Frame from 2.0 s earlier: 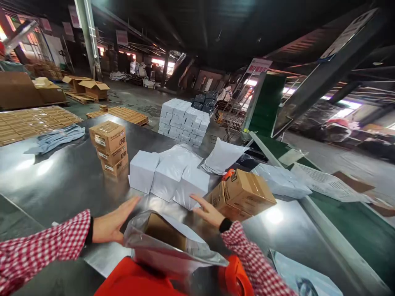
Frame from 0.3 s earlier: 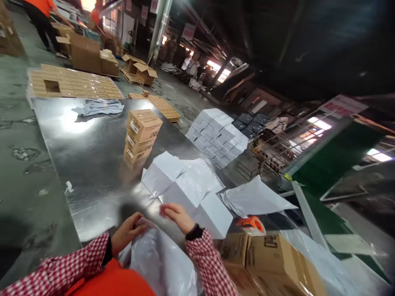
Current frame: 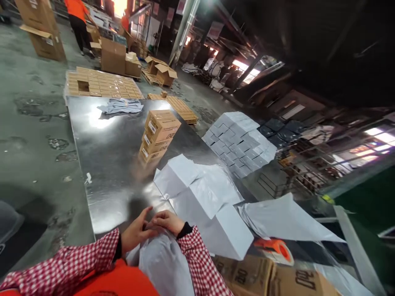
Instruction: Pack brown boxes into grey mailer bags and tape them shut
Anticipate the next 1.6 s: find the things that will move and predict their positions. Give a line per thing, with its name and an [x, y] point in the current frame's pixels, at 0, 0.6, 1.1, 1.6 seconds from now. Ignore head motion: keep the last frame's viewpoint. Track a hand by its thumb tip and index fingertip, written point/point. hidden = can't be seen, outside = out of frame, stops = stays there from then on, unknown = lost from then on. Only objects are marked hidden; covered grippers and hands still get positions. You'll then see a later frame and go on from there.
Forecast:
grey mailer bag: [163, 263] [163, 266] [169, 275] [172, 277]
left hand: [158, 231]/[154, 209] [160, 232]/[151, 206] [159, 256]/[168, 240] outside/[178, 278]

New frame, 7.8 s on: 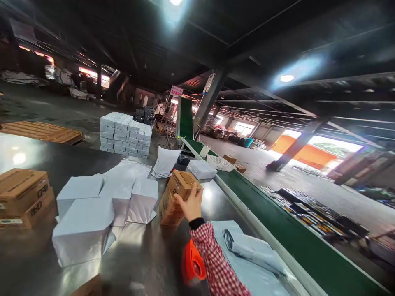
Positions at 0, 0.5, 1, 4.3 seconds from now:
brown cardboard box: [184, 187] [199, 197] [156, 269] outside
right hand: [171, 197]/[187, 186] [204, 203]/[202, 192] [181, 259]/[176, 234] [270, 263]/[262, 269]

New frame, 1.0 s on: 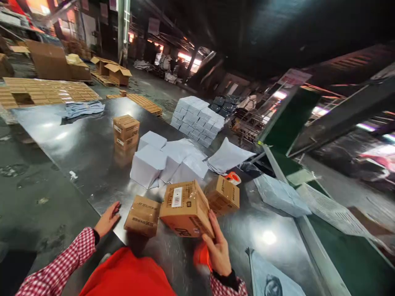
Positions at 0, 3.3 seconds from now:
brown cardboard box: [185, 209] [189, 247]
left hand: [122, 213]/[123, 202] outside
right hand: [205, 231]/[209, 212] outside

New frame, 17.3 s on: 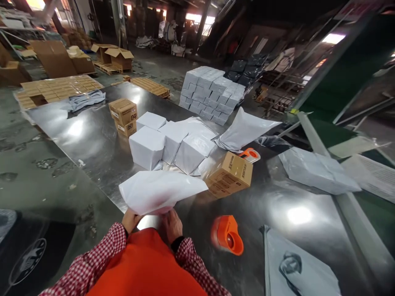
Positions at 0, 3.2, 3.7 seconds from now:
grey mailer bag: [159, 191] hidden [177, 188]

